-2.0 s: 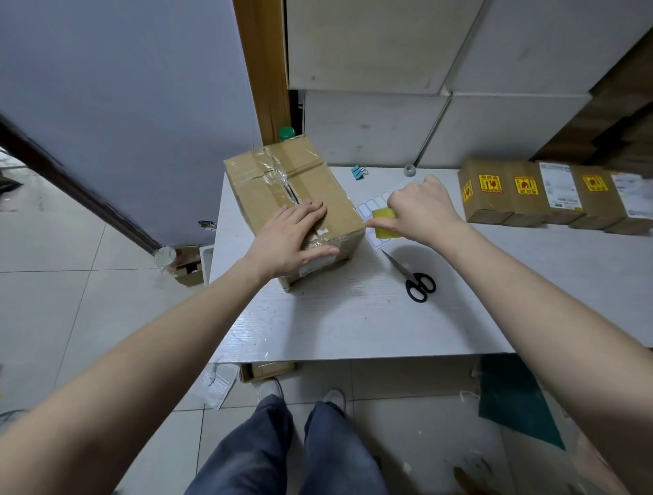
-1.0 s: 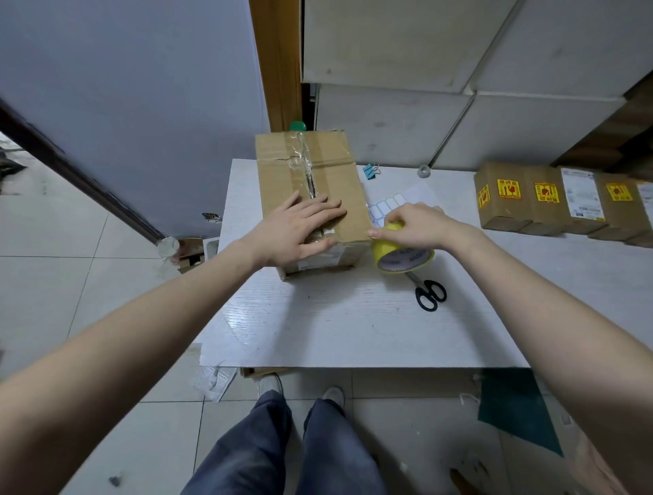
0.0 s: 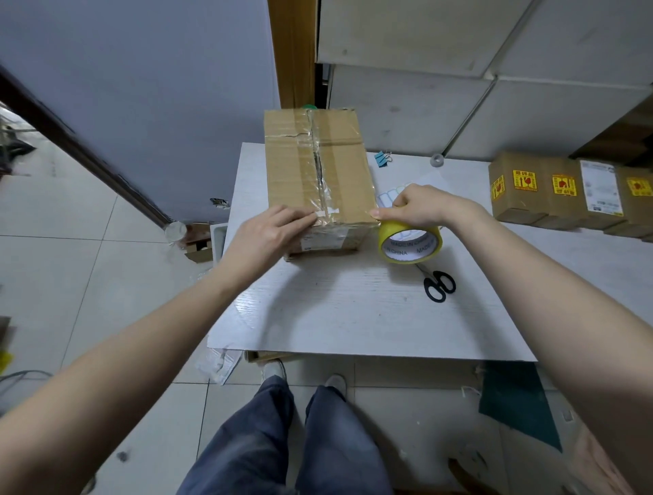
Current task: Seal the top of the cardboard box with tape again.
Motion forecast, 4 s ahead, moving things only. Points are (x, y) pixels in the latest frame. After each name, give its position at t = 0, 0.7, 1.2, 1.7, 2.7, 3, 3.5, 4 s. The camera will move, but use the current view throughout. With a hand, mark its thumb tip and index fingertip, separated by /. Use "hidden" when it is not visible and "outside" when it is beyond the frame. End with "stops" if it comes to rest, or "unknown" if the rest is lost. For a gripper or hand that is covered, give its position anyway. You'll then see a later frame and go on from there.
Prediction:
yellow tape roll: (409, 240) (396, 227) (392, 219) (387, 217) (405, 228) (401, 231) (396, 236) (429, 237)
left hand: (306, 227)/(314, 216) (310, 223)/(295, 222) (349, 225)/(355, 192) (363, 226)/(383, 191) (311, 227)/(316, 180) (320, 228)/(329, 180) (365, 244)/(367, 193) (347, 223)/(374, 204)
right hand: (367, 212)/(411, 206) (363, 228)/(399, 223) (362, 226)/(391, 214) (363, 227)/(382, 204) (389, 224)/(409, 230) (387, 228)/(413, 233) (378, 232)/(397, 244) (401, 225)/(439, 236)

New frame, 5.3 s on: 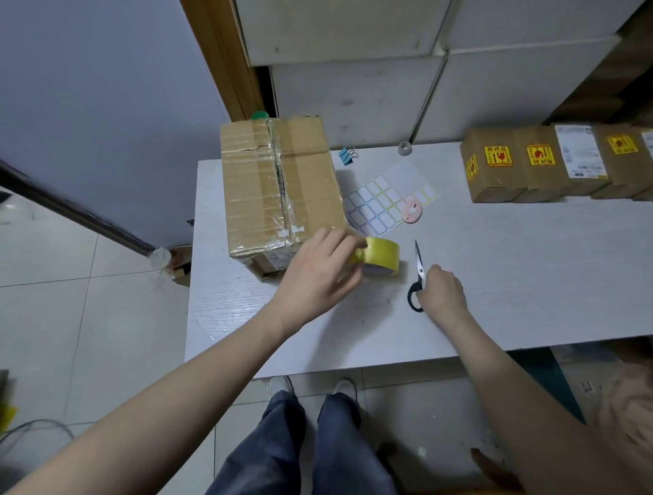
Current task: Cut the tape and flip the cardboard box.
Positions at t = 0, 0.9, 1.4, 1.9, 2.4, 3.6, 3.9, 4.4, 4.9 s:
black-handled scissors: (420, 278) (421, 248) (372, 308) (368, 278) (375, 285) (426, 254) (422, 269) (418, 276) (418, 276)
left hand: (358, 261)/(358, 245) (354, 257)/(356, 218) (341, 249)/(340, 220) (336, 249)/(337, 221) (338, 252)/(339, 222) (339, 249)/(340, 217) (335, 252)/(341, 214) (330, 267)/(335, 226) (335, 285)/(339, 208)
right hand: (423, 289)/(434, 279) (418, 265)/(428, 277) (377, 279)/(343, 343) (379, 258)/(334, 305) (377, 274)/(364, 308) (434, 271)/(437, 277) (428, 280)/(431, 278) (368, 221)/(353, 236) (351, 244)/(355, 254)

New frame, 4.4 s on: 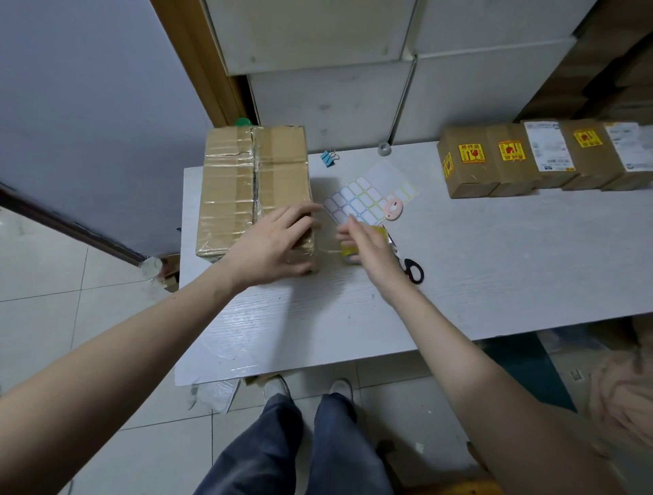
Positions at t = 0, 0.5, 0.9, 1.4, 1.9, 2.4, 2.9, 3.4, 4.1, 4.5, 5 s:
yellow tape roll: (367, 241) (367, 241) (367, 241) (367, 241) (367, 241) (367, 241) (367, 241) (348, 256) (363, 182) (226, 165) (183, 190)
left hand: (312, 264)/(315, 224) (316, 280)/(318, 207) (319, 261)/(318, 210) (314, 255)/(320, 209) (317, 245)/(318, 206) (300, 265)/(319, 203) (237, 260)/(220, 208) (260, 264)/(260, 212) (320, 212)/(314, 160) (273, 162)/(274, 114) (213, 130)/(238, 185)
right hand: (345, 218)/(333, 233) (331, 241)/(335, 250) (321, 234)/(323, 241) (309, 222)/(317, 220) (300, 206)/(282, 225) (310, 202)/(305, 241) (311, 216)/(337, 178) (380, 264)/(352, 224) (369, 219)/(409, 201) (260, 166)/(276, 192) (237, 176)/(211, 174)

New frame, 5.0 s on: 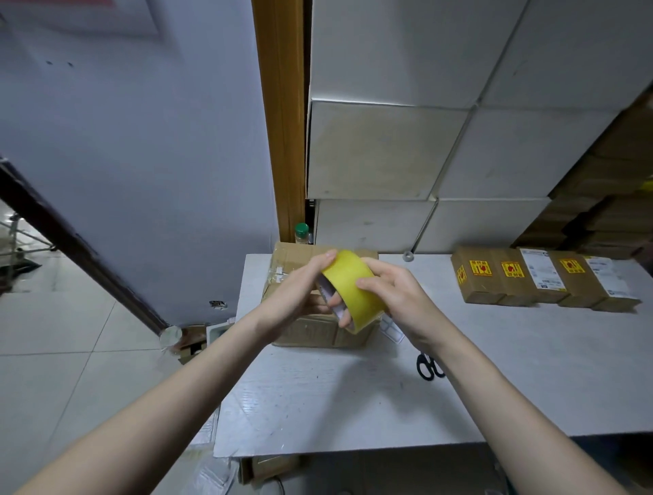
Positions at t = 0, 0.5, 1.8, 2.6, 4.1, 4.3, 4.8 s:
yellow tape roll: (351, 290) (343, 284) (339, 290) (348, 270) (350, 271) (349, 267) (357, 280)
left hand: (337, 250)/(345, 284) (304, 236)/(313, 234) (328, 257)/(332, 244) (328, 250)/(329, 248) (314, 246)/(319, 252) (333, 252)/(328, 239) (301, 228)/(311, 232)
right hand: (354, 280)/(332, 276) (345, 278)/(328, 269) (325, 310)/(332, 298) (336, 292)/(337, 274) (336, 289)/(339, 279) (335, 285)/(339, 275) (331, 262)/(363, 275)

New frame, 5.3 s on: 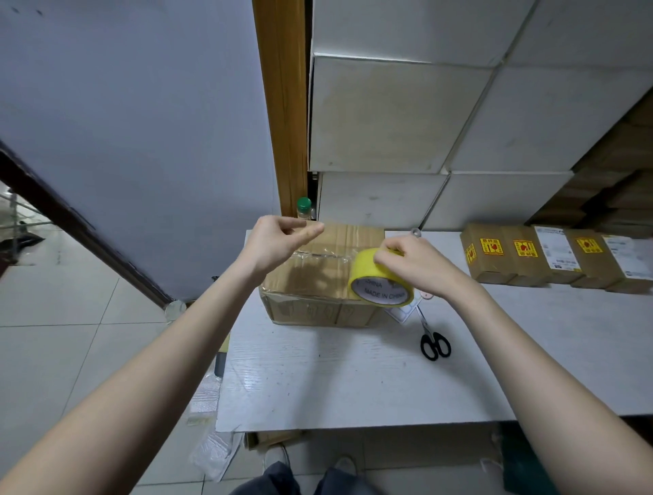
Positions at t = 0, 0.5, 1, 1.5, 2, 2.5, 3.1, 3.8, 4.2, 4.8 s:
yellow tape roll: (381, 279) (364, 268) (373, 255) (403, 258) (423, 264) (418, 271) (410, 270) (434, 269) (430, 276) (423, 277)
left hand: (324, 226)/(308, 222) (303, 212)/(302, 223) (279, 209)/(280, 219) (256, 218)/(259, 229) (252, 229)/(255, 240) (255, 237)/(256, 247) (252, 238)/(253, 248) (237, 235)/(237, 242) (229, 236)/(229, 246) (232, 239)/(230, 252)
right hand: (378, 255)/(397, 266) (366, 268)/(391, 277) (359, 234)/(402, 250) (395, 232)/(420, 245) (389, 243)/(423, 245) (392, 237)/(422, 247) (387, 238)/(415, 252) (409, 253)/(442, 266) (393, 252)/(432, 254) (387, 255)/(422, 258)

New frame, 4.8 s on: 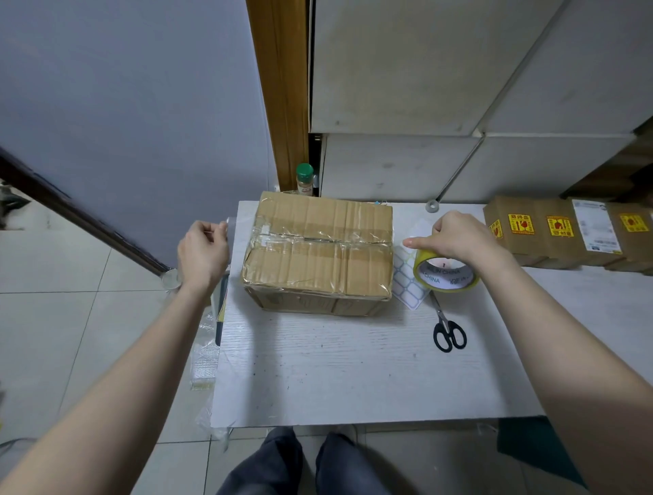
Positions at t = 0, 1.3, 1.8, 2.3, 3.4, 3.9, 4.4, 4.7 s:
large cardboard box: (319, 253) (326, 256) (322, 257) (324, 259) (321, 254) (340, 251) (339, 244) (339, 244)
yellow tape roll: (446, 267) (415, 284) (416, 287) (417, 289) (398, 320) (390, 338) (391, 340) (374, 325)
left hand: (219, 219)/(217, 233) (284, 232)/(253, 208) (369, 262)/(339, 225) (350, 265)/(322, 230) (382, 292)/(370, 252) (369, 293)/(378, 258) (381, 324)/(396, 313) (376, 322)/(355, 329)
right hand: (404, 239)/(447, 245) (397, 259)/(415, 268) (399, 261)/(417, 271) (401, 262)/(414, 272) (390, 311)/(390, 315) (372, 315)/(390, 328) (446, 332)/(452, 318) (448, 343)/(457, 338)

